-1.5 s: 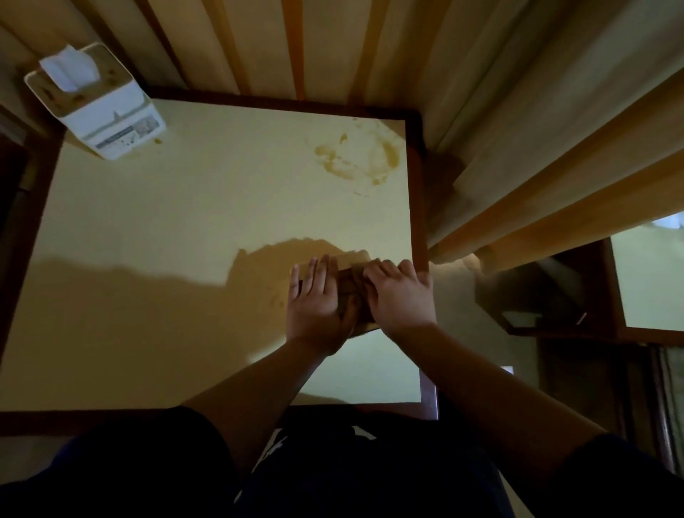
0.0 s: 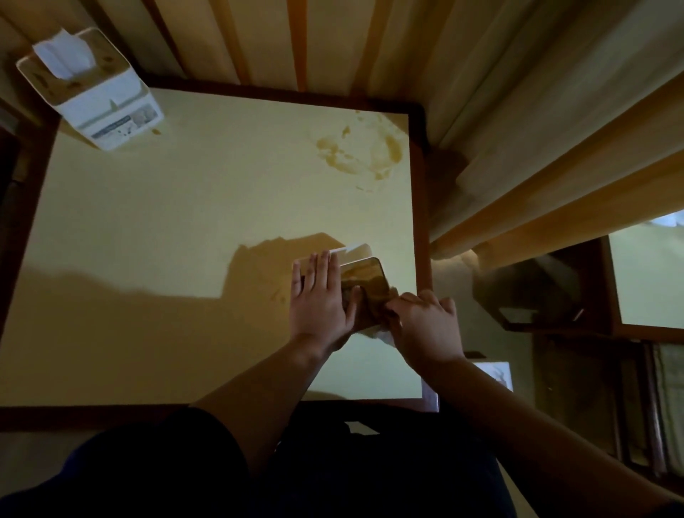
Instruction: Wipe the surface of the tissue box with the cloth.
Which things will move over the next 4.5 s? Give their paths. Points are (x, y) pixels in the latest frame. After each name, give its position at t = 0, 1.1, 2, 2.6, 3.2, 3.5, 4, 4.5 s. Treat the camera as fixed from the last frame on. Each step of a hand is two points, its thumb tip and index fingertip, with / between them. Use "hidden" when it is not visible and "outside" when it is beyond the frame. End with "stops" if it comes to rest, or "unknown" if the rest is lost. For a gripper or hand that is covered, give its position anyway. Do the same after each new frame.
white tissue box with wooden lid: (344, 295) (345, 294) (344, 292) (345, 292) (345, 296) (346, 298) (348, 303) (352, 314)
small brownish cloth: (383, 319) (383, 320) (383, 290) (387, 309) (377, 280) (377, 326) (383, 332) (406, 336)
left hand: (355, 286)/(330, 257) (353, 284)/(334, 256) (353, 285)/(334, 254) (354, 284)/(336, 254) (353, 294)/(341, 258) (354, 292)/(342, 260) (362, 329)/(346, 258) (336, 312)/(373, 288)
right hand: (393, 316)/(389, 315) (390, 326)/(391, 322) (386, 303)/(383, 296) (375, 289)/(381, 288) (377, 294)/(379, 277) (381, 333)/(383, 331) (390, 334)/(389, 322) (404, 330)/(398, 326)

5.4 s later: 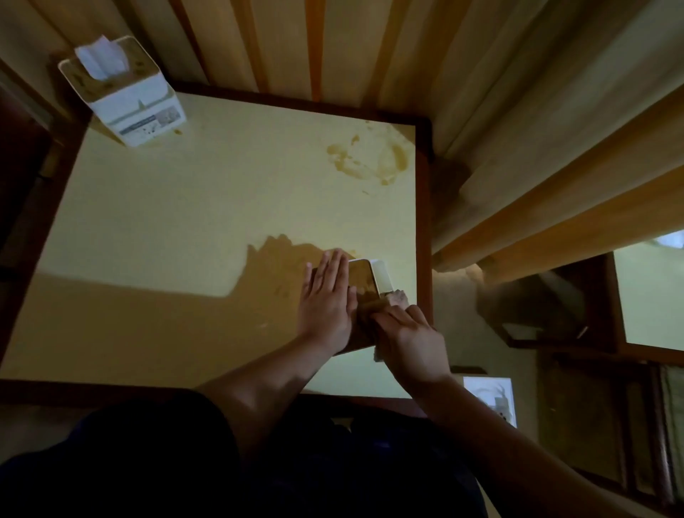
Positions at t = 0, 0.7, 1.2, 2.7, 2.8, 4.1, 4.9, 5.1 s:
small brownish cloth: (386, 309) (367, 284) (393, 297) (377, 332) (375, 318) (367, 291) (381, 331) (375, 318)
right hand: (382, 346)/(377, 326) (365, 255)/(363, 259) (382, 327)/(381, 324) (375, 337)/(386, 325) (379, 299)/(381, 302) (375, 266)/(367, 267) (380, 326)/(385, 330) (383, 293)/(378, 298)

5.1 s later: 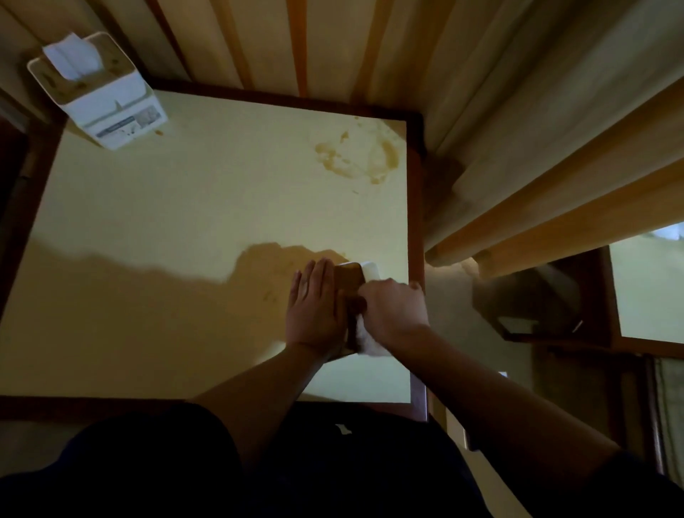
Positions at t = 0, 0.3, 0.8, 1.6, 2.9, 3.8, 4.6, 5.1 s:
white tissue box with wooden lid: (336, 313) (336, 311) (336, 311) (336, 311) (322, 310) (316, 306) stops
small brownish cloth: (364, 326) (350, 282) (379, 326) (356, 278) (387, 353) (365, 313) (354, 300) (360, 300)
left hand: (337, 289)/(325, 264) (339, 289)/(327, 264) (338, 289)/(326, 264) (339, 288)/(325, 265) (322, 291)/(312, 261) (334, 307)/(307, 260) stops
right hand: (373, 299)/(367, 305) (357, 264)/(350, 264) (372, 344)/(371, 343) (358, 282)/(354, 275) (402, 346)/(398, 342) (371, 303)/(362, 296) (356, 300)/(358, 272) (361, 294)/(355, 271)

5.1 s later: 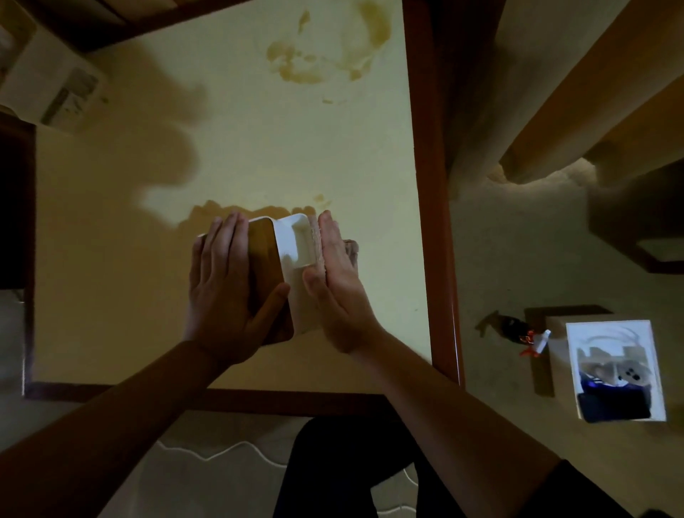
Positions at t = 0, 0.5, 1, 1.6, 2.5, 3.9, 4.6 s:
small brownish cloth: (325, 263) (312, 251) (324, 298) (320, 274) (317, 298) (297, 215) (309, 258)
left hand: (284, 277)/(240, 219) (297, 298)/(240, 218) (277, 276)/(242, 213) stops
right hand: (306, 257)/(326, 220) (312, 235)/(308, 197) (323, 295)/(321, 254) (311, 267)/(312, 225) (312, 295)/(317, 253) (300, 207)/(295, 169) (305, 250)/(312, 208)

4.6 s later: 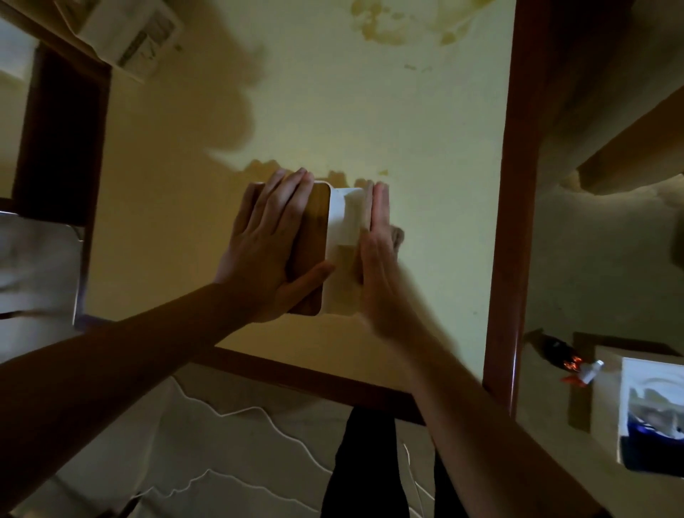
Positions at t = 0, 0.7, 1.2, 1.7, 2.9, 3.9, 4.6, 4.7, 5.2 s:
white tissue box with wooden lid: (298, 248) (296, 240) (316, 251) (316, 252) (315, 259) stops
small brownish cloth: (370, 234) (374, 215) (395, 284) (370, 199) (383, 290) (381, 328) (379, 290) (380, 326) (362, 183)
left hand: (333, 253)/(302, 176) (317, 186)/(238, 193) (366, 246)/(320, 183) (368, 246)/(322, 183) (368, 258)/(329, 189) stops
right hand: (368, 224)/(382, 180) (368, 216)/(376, 175) (392, 289)/(385, 235) (366, 187)/(352, 162) (387, 293)/(380, 243) (383, 323)/(381, 274) (376, 296)/(379, 247) (383, 322)/(382, 271) (367, 178)/(378, 138)

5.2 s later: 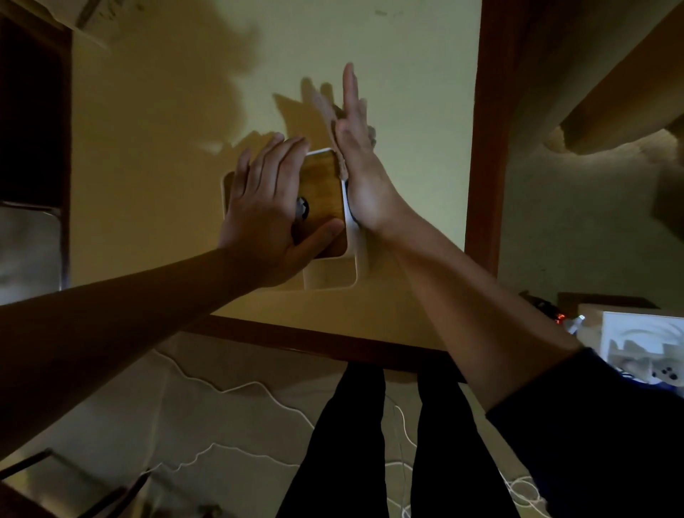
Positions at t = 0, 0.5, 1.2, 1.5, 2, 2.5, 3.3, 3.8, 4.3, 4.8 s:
white tissue box with wooden lid: (290, 217) (287, 216) (287, 215) (284, 217) (299, 235) stops
small brownish cloth: (333, 135) (353, 249) (344, 164) (347, 194) (361, 264) (333, 152) (349, 210) (351, 235) (338, 181) (362, 270)
left hand: (339, 212)/(299, 141) (341, 213)/(302, 133) (287, 162)/(194, 194) (301, 165)/(209, 179) (345, 223)/(295, 151) (341, 222)/(297, 157) (333, 216)/(292, 151) stops
right hand: (337, 126)/(348, 86) (359, 249)/(353, 204) (351, 160)/(349, 126) (355, 193)/(348, 153) (367, 263)/(362, 214) (330, 145)/(338, 108) (348, 206)/(342, 163) (353, 243)/(347, 192) (338, 178)/(330, 139) (366, 267)/(357, 220)

